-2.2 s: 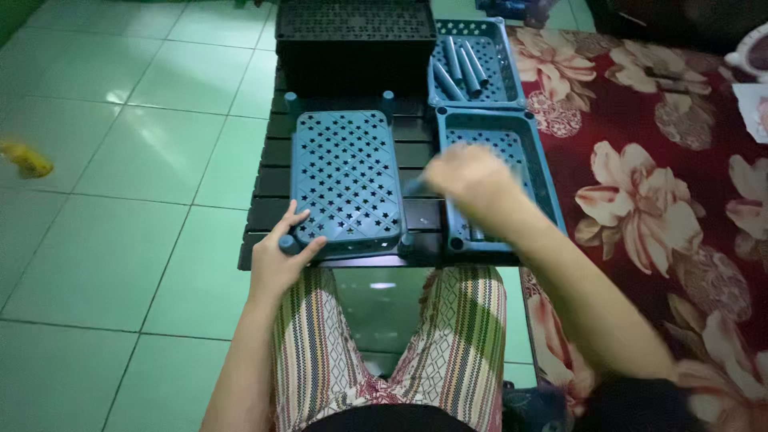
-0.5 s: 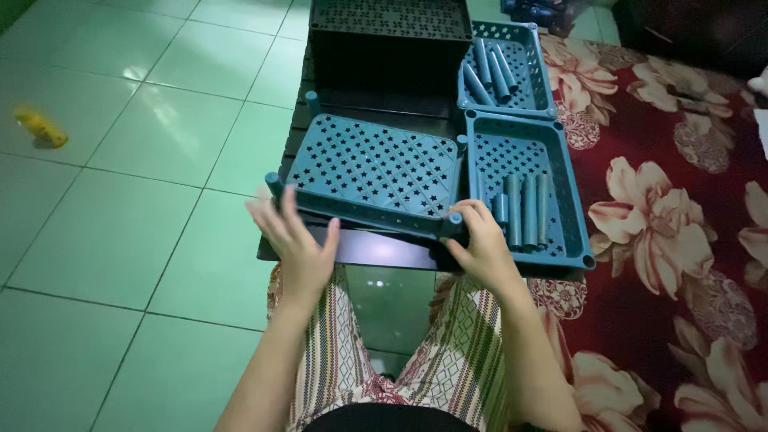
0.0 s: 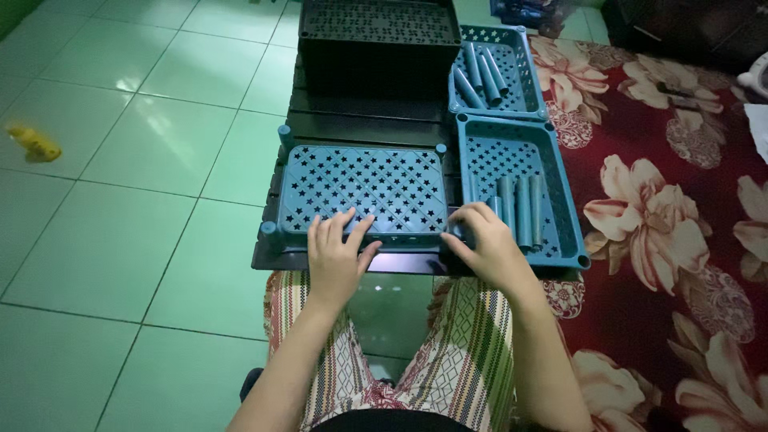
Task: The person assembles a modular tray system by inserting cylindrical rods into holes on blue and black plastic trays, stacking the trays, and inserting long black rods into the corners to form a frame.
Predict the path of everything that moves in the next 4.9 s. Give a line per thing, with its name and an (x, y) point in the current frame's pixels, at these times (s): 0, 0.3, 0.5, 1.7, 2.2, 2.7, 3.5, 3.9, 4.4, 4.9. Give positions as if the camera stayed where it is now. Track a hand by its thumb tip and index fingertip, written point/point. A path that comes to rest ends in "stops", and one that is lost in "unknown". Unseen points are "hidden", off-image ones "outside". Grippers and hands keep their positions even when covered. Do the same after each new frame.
short blue rod: (457, 230) hidden hidden hidden hidden (522, 186) (495, 207) stops
left hand: (378, 244)/(368, 217) (379, 239)/(367, 217) (378, 237)/(366, 217) (380, 234)/(367, 214) (379, 235)/(367, 216) (378, 235)/(366, 214) (308, 233)/(277, 217) (267, 197)/(276, 210) (255, 192)/(274, 216) (278, 212)/(257, 215)
right hand: (446, 239)/(455, 224) (435, 215)/(461, 235) (443, 221)/(455, 235) (438, 227)/(465, 236) (456, 248)/(450, 228) (519, 193)/(535, 185) (367, 228)/(376, 203) stops

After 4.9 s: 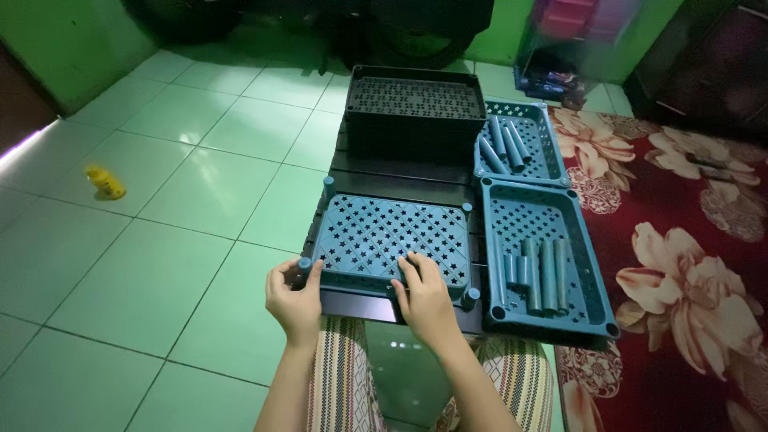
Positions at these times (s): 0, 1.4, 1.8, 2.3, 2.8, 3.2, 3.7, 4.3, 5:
left hand: (318, 261)/(299, 262) (315, 264)/(298, 257) (311, 273)/(309, 257) (311, 266)/(300, 256) (314, 266)/(300, 257) (313, 272)/(312, 258) (314, 265)/(297, 256) (315, 268)/(303, 254) (303, 271)/(302, 246)

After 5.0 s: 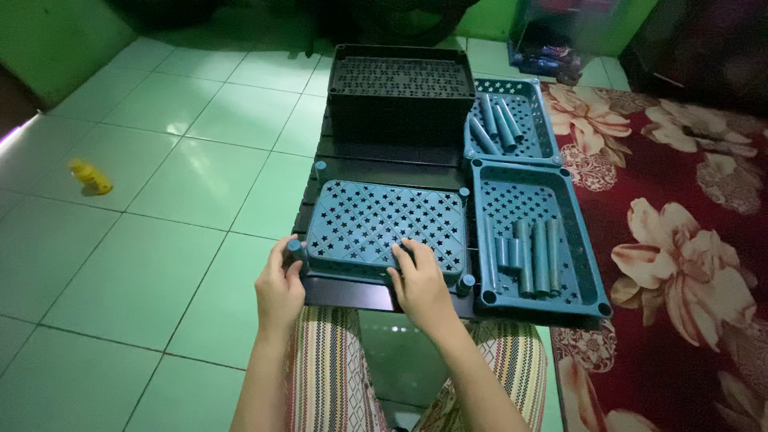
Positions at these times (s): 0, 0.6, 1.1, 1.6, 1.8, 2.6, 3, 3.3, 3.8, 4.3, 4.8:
blue perforated plastic tray: (385, 226) (384, 223) (384, 223) (386, 228) (380, 230) (374, 221) (384, 216) (381, 215) (364, 223) (358, 233) (361, 227)
short blue rod: (294, 251) (363, 241) (524, 249) (509, 288) stops
short blue rod: (320, 172) (320, 172) (320, 172) (320, 172) (320, 172) (294, 252) (375, 287) (410, 291) (439, 275) hidden hidden
left hand: (296, 263)/(293, 238) (367, 254)/(347, 225) (397, 265)/(382, 232) (296, 255)/(291, 241) (304, 272)/(295, 257) (301, 268)/(278, 241) (375, 298)/(369, 276) (392, 310)/(389, 285) (382, 276)/(369, 246) (404, 274)/(373, 232) (404, 272)/(378, 231)
right hand: (392, 270)/(398, 246) (411, 255)/(402, 240) (528, 254)/(539, 251) (421, 287)/(427, 274) (403, 293)/(412, 274) (388, 303)/(394, 287) (426, 274)/(439, 257) (398, 286)/(406, 276) (432, 275)/(432, 263) (432, 244)/(452, 269) (432, 256)/(451, 268)

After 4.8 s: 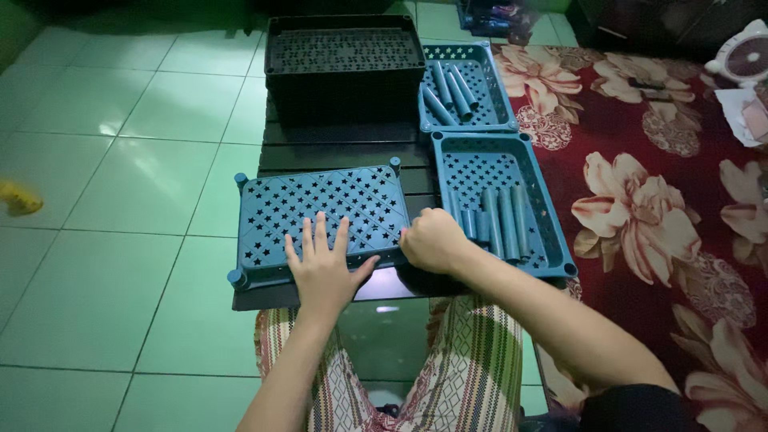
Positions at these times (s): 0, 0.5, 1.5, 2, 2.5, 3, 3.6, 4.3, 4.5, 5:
blue perforated plastic tray: (320, 217) (316, 219) (318, 218) (316, 219) (317, 214) (320, 214) (341, 197) (340, 234) (338, 233) (325, 218)
short blue rod: hidden hidden hidden (485, 203) (482, 237) stops
left hand: (374, 257)/(342, 219) (371, 253)/(338, 220) (371, 255)/(340, 219) (368, 256)/(335, 219) (332, 262)/(275, 228) (263, 274)/(228, 255) (245, 206)/(197, 153) (265, 237)/(252, 200) (256, 224)/(232, 197) (391, 270)/(392, 247)
right hand: (401, 237)/(421, 246) (399, 240)/(420, 242) (417, 251)/(406, 239) (484, 211)/(502, 198) (402, 254)/(410, 226) (398, 261)/(409, 223) (426, 137)/(432, 119) (411, 191)/(425, 166) (462, 210)/(469, 188) (570, 248)/(574, 246)

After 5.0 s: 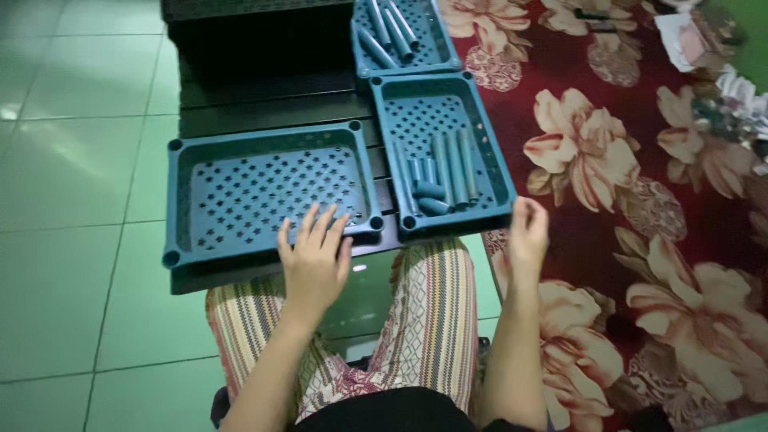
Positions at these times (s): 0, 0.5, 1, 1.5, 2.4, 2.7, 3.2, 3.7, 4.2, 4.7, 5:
blue perforated plastic tray: (437, 148) (442, 147) (474, 148) (373, 122) (261, 156) (254, 161) (200, 160) (111, 176) (210, 156) (267, 186) (259, 194)
bunch of short blue rods: hidden hidden hidden hidden hidden (288, 189) (336, 133) (302, 208) (312, 238) hidden hidden
left hand: (346, 239)/(343, 215) (344, 237)/(347, 209) (347, 238)/(343, 208) (305, 212)/(314, 178) (284, 262)/(260, 213) (278, 261)/(253, 217) (220, 262)/(193, 222) (148, 288)/(117, 239) (260, 256)/(224, 216) (280, 258)/(223, 227) (171, 261)/(117, 246)
right hand: (522, 200)/(525, 198) (501, 200)/(512, 205) (541, 208)/(539, 214) (477, 188)/(474, 195) (287, 234)/(255, 176) (273, 219)/(254, 182) (324, 159)/(320, 120) (303, 223)/(293, 194) (349, 215)/(349, 193) (381, 189)/(386, 164) (386, 175)/(377, 153)

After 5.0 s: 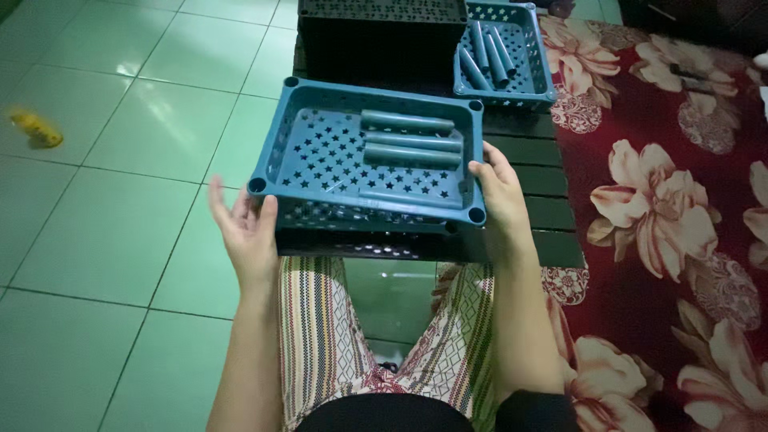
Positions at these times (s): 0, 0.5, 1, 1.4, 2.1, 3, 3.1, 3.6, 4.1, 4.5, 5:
blue perforated plastic tray: (372, 154) (371, 159) (370, 160) (368, 163) (365, 162) (365, 166) (365, 168) (368, 171) (360, 173) stops
blue perforated plastic tray: (502, 54) (502, 54) (502, 54) (502, 54) (502, 54) (502, 54) (502, 54) (502, 54) (502, 54) (515, 45) (517, 49)
left hand: (269, 199)/(226, 176) (274, 202)/(259, 180) (273, 209)/(261, 184) (271, 214)/(263, 192) (267, 218)/(264, 201) (269, 221)/(264, 201) (269, 222)/(264, 201) (272, 224)/(267, 204) (287, 237)/(246, 193) (292, 234)/(239, 190) (286, 235)/(249, 189)
right hand: (474, 168)/(469, 146) (460, 168)/(455, 145) (459, 169)/(454, 150) (455, 168)/(452, 151) (455, 168)/(452, 152) (455, 170)/(461, 140) (460, 163)/(466, 139) (451, 126)/(454, 124) (499, 115)/(496, 120) (513, 92)/(503, 112) (517, 101)/(506, 105)

